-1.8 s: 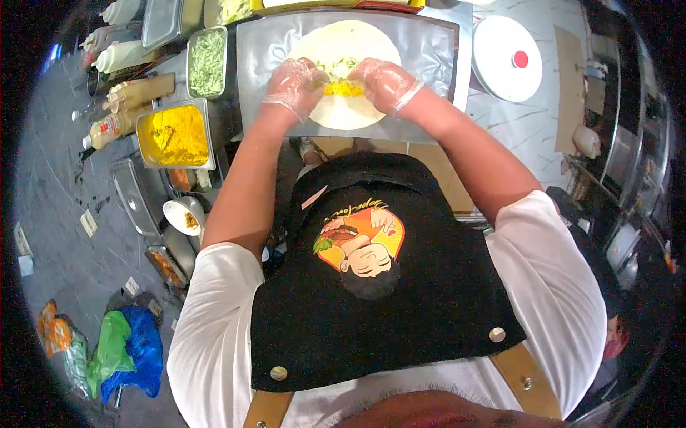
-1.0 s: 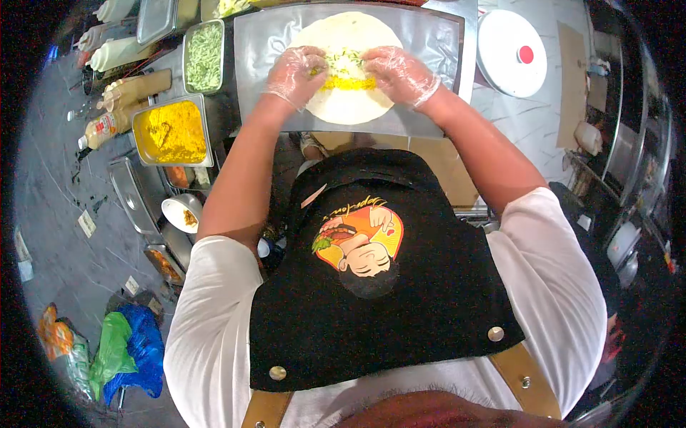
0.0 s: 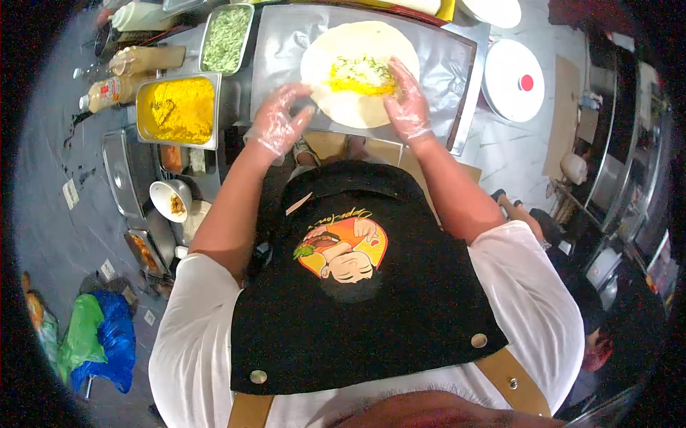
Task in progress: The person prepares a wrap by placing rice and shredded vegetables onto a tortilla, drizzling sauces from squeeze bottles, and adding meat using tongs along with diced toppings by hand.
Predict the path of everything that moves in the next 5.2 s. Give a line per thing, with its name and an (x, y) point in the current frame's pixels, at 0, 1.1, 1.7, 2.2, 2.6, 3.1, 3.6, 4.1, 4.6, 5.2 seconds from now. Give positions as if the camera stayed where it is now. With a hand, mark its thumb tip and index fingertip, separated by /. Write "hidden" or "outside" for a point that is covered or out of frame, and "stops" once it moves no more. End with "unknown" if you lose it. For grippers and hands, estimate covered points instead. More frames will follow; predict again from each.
handful of diced tomato: hidden hidden hidden hidden hidden hidden hidden hidden (163, 157) (273, 113)
left hand: (307, 111)/(309, 93) (184, 227)/(186, 220) (185, 241)/(189, 234) (184, 236)/(186, 229) (181, 236)/(185, 229) (184, 236)/(187, 227) (179, 234)/(181, 227) (172, 235)/(174, 228) (175, 239)/(177, 233) (193, 208)/(198, 197)
right hand: (391, 95)/(395, 64) (165, 198)/(160, 180) (169, 183)/(163, 170) (175, 182)/(180, 165) (180, 174)/(185, 160) (161, 154)/(168, 150) (181, 160)/(177, 152) (163, 162)/(163, 150) (169, 168)/(164, 166) (268, 130)/(270, 111)

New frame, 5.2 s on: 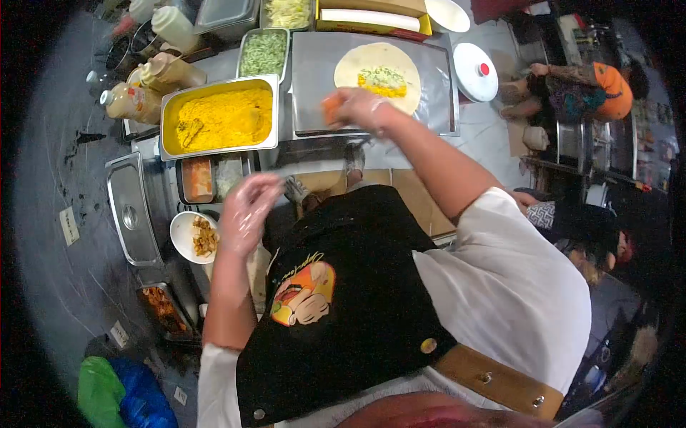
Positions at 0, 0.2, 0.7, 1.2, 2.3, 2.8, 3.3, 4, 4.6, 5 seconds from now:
handful of diced tomato: (333, 107) (377, 82) (373, 86) (372, 86) (383, 91) (388, 90) (377, 90) (386, 85) (379, 89) (379, 89)
left hand: (277, 188)/(277, 180) (353, 111)/(346, 100) (385, 85)/(380, 78) (382, 85)/(381, 78) (384, 87)/(381, 82) (387, 84)/(385, 79) (378, 85)/(369, 80) (380, 108)/(373, 106) (269, 202)/(265, 201) (240, 240)/(236, 236)
right hand: (333, 120)/(327, 108) (377, 93)/(373, 83) (393, 86)/(383, 79) (394, 83)/(391, 81) (407, 87)/(403, 79) (418, 90)/(410, 81) (413, 98)/(402, 89) (412, 77)/(407, 76) (310, 11)/(306, 10) (273, 14)/outside

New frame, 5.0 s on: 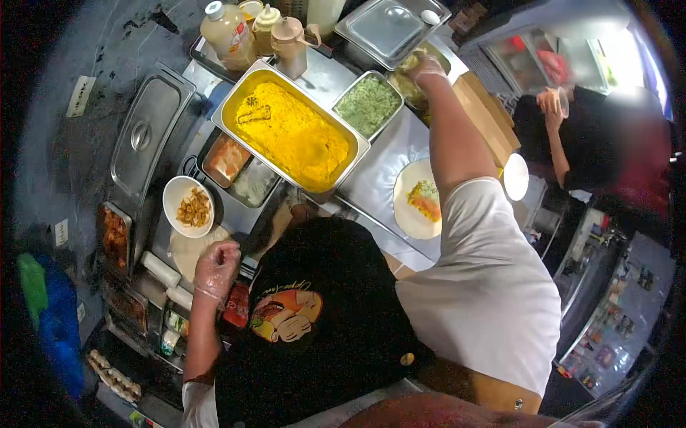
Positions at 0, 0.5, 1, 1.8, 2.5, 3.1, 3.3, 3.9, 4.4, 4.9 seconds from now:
handful of shredded lettuce: hidden hidden (425, 70) (431, 78) (425, 189) (427, 196) stops
small pinch of shredded lettuce: hidden hidden hidden hidden hidden hidden hidden hidden (431, 64) (450, 188)
left hand: (236, 254)/(234, 247) (227, 241)/(227, 236) (238, 235)/(237, 230) (260, 242)/(257, 236) (425, 194)/(432, 183) (431, 204)/(434, 193) (428, 202)/(432, 193) (394, 219)/(397, 212) (399, 212)/(402, 207) (421, 194)/(426, 182)
right hand: (403, 72)/(416, 58) (417, 66)/(422, 56) (427, 57)/(424, 60) (444, 68)/(436, 66) (440, 210)/(444, 194) (452, 225)/(447, 214) (460, 206)/(455, 194) (421, 77)/(421, 71) (427, 68)/(425, 60) (451, 189)/(451, 185)

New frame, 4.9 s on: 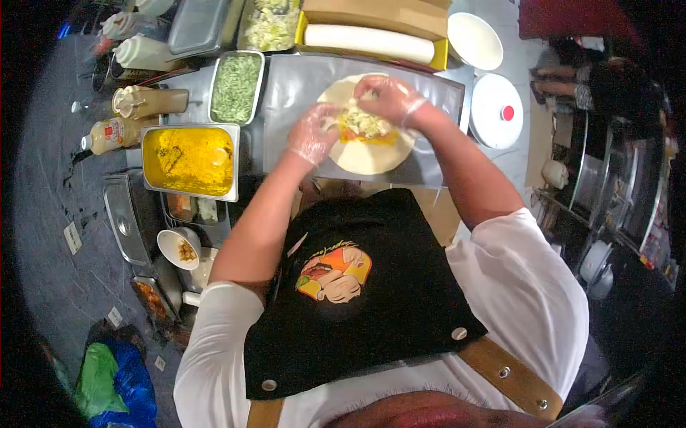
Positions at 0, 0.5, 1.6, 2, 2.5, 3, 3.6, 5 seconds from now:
small pinch of shredded lettuce: (361, 102) (371, 119) (368, 116) (368, 121) (368, 118) (367, 119) (368, 117) (376, 121)
left hand: (335, 128)/(336, 111) (368, 130)/(374, 111) (365, 126)/(361, 109) (369, 130)/(366, 114) (363, 131)/(366, 116) (355, 127)/(362, 109) (354, 124)/(359, 109) (371, 134)/(367, 126)
right hand: (361, 103)/(361, 98) (398, 134)/(385, 124) (397, 132)/(390, 111) (387, 137)/(380, 110) (386, 138)/(392, 114) (380, 154)/(387, 152) (408, 134)/(412, 125) (406, 143)/(396, 131)

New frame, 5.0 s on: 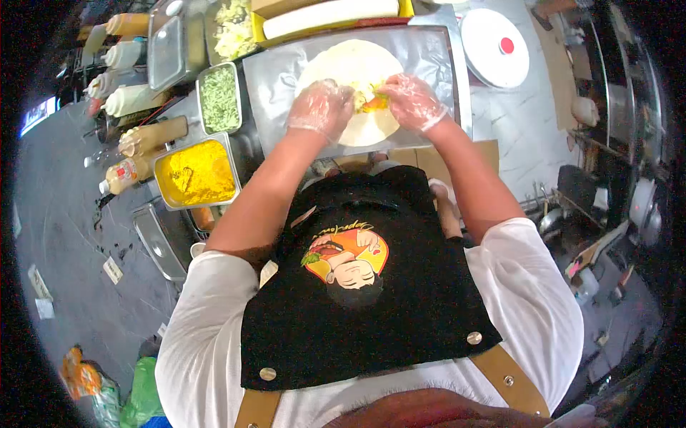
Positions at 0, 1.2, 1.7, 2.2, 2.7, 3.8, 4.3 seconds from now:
orange sauce squeeze bottle: (130, 24) (130, 24) (130, 24) (129, 22) hidden (438, 123) (416, 146)
small pinch of shredded lettuce: (360, 89) hidden (345, 89) stops
left hand: (350, 101)/(346, 95) (201, 221)/(201, 217) (181, 245)/(183, 244) (183, 261)/(183, 258) (153, 248)/(155, 245) (390, 167)/(389, 158) (290, 204)/(293, 197)
right hand: (395, 101)/(380, 92) (179, 401)/(166, 378) (122, 40)/(130, 23) (124, 36)/(123, 22) unknown

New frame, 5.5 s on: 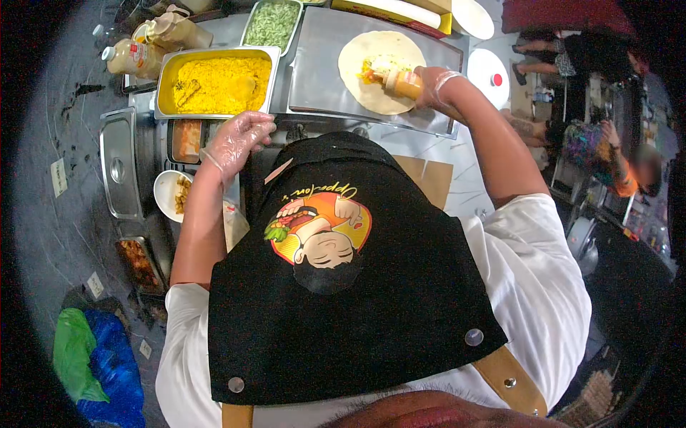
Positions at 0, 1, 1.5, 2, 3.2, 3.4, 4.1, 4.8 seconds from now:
orange sauce squeeze bottle: (409, 86) (438, 90) (449, 89) (451, 95) (431, 83) (437, 94) (462, 90) (204, 14)
left hand: (270, 127)/(272, 122) (273, 125)/(274, 122) (279, 122)/(278, 120) (283, 118)/(282, 116) (266, 117)/(269, 115) (269, 116)/(271, 113) (332, 135)/(329, 134) (210, 233)/(213, 228)
right hand: (421, 106)/(420, 81) (445, 112)/(442, 95) (451, 108)/(452, 94) (455, 116)/(453, 102) (433, 106)/(435, 93) (439, 111)/(439, 99) (449, 98)/(437, 65) (189, 21)/outside

